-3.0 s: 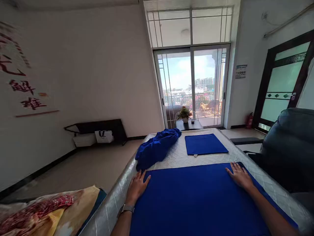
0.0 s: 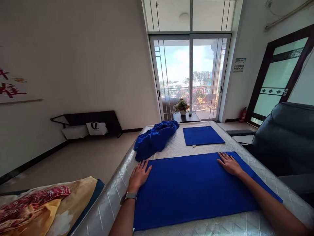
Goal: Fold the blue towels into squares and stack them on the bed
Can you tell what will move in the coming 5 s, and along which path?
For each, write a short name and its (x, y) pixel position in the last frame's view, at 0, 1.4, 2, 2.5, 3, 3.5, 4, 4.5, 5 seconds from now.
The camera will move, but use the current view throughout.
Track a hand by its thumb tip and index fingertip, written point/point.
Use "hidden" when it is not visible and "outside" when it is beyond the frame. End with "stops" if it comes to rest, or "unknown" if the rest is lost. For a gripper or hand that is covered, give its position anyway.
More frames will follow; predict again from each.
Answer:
left hand: (150, 168)/(147, 161) (149, 165)/(146, 160) (141, 210)/(142, 193) (142, 211)/(141, 192) (141, 211)/(140, 192) (141, 207)/(137, 191) (152, 166)/(149, 161) (149, 166)/(145, 160) (149, 166)/(144, 160)
right hand: (218, 160)/(219, 153) (248, 177)/(250, 168) (250, 182)/(250, 171) (203, 190)/(202, 174) (212, 187)/(210, 172) (247, 181)/(247, 169) (248, 180)/(247, 169) (221, 168)/(221, 160) (208, 162)/(208, 155)

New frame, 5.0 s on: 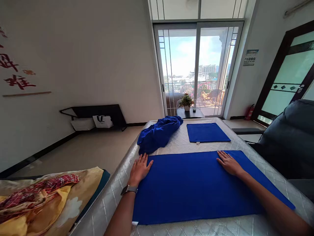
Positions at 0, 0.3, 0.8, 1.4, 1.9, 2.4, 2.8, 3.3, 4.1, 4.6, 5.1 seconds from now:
blue towel with white tag: (201, 184) (201, 184) (201, 184) (203, 182) (205, 181) (210, 193) (192, 191) (177, 188) (176, 190) (181, 181) (256, 181)
left hand: (152, 161)/(147, 154) (152, 161)/(147, 154) (153, 159)/(148, 153) (268, 209)/(255, 197) (287, 206)/(291, 210) (285, 204)/(273, 192) (177, 212)/(171, 216) (123, 229)/(128, 230) (119, 220)/(125, 213) (124, 188)/(122, 167) outside
right hand: (213, 160)/(213, 153) (240, 156)/(241, 151) (243, 152)/(240, 150) unknown

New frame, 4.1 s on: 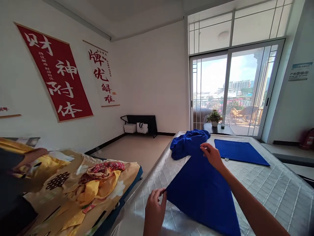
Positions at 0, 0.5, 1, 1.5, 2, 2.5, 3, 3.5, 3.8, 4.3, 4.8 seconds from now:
blue towel with white tag: (204, 190) (219, 177) (309, 184) (279, 189) (223, 194) (225, 189) (242, 201) (225, 152) (227, 174) (225, 187) (228, 193)
left hand: (166, 190)/(167, 189) (193, 148)/(186, 144) (278, 182)/(283, 180) (238, 175)/(233, 168) (191, 199)/(192, 202) (193, 202)/(191, 200) (186, 149)/(184, 147) (192, 135)/(190, 136) (193, 172)/(193, 176) (189, 197)/(190, 199) (190, 207)/(193, 209)
right hand: (201, 147)/(200, 146) (266, 139)/(258, 135) outside (239, 129)/(234, 127) (257, 233)/outside outside/(269, 230) (304, 178)/(293, 167) (269, 143)/(264, 140) (268, 193)/(265, 194) (279, 233)/(269, 231) outside

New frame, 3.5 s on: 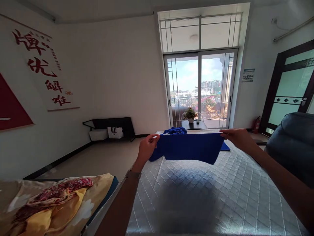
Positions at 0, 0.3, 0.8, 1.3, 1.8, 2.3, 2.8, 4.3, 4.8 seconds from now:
blue towel with white tag: (189, 147) (193, 166) (193, 179) (195, 184) stops
left hand: (160, 136)/(160, 136) (165, 171)/(166, 175) (163, 196)/(165, 197) (164, 205)/(167, 206) (212, 193)/(210, 179) (173, 205)/(168, 191) (211, 174)/(208, 166) (175, 166)/(171, 162) (202, 163)/(199, 158)
right hand: (221, 134)/(220, 132) (223, 174)/(222, 174) (232, 202)/(226, 203) (233, 211)/(227, 208) (213, 197)/(214, 185) (214, 197)/(214, 185) (207, 170)/(207, 163) (205, 163)/(207, 158) (205, 164)/(206, 158)

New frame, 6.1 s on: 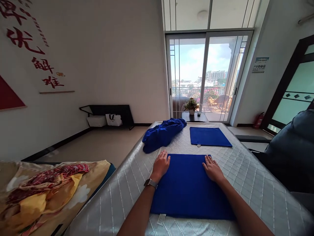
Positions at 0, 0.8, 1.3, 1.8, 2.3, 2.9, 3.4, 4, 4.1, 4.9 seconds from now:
left hand: (169, 156)/(168, 152) (173, 165)/(168, 158) (170, 166)/(165, 159) (173, 163)/(169, 157) (201, 163)/(197, 156) (172, 160)/(167, 155) (172, 160)/(167, 154) (200, 179)/(199, 167) (209, 184)/(206, 170) (175, 181)/(168, 168)
right hand: (203, 164)/(205, 157) (204, 164)/(206, 157) (204, 164)/(206, 157) (204, 163)/(206, 156) (205, 163)/(207, 156) (205, 163)/(207, 156) (206, 168)/(207, 160) (205, 170)/(207, 161) stops

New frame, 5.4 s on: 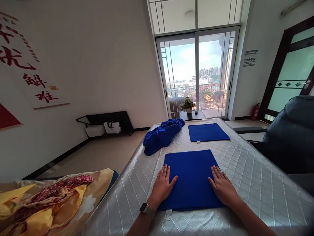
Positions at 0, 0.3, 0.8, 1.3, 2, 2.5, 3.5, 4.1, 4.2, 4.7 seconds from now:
left hand: (176, 176)/(169, 166) (201, 186)/(197, 172) (188, 194)/(184, 176) (175, 199)/(167, 182) (199, 197)/(195, 180) (169, 200)/(164, 186) (185, 166)/(178, 157) (175, 166)/(169, 159) stops
right hand: (209, 179)/(211, 168) (209, 179)/(211, 168) (210, 180)/(211, 168) (212, 187)/(213, 174) (213, 192)/(215, 178) (213, 192)/(214, 179) (205, 164)/(208, 156) (204, 156)/(206, 150) stops

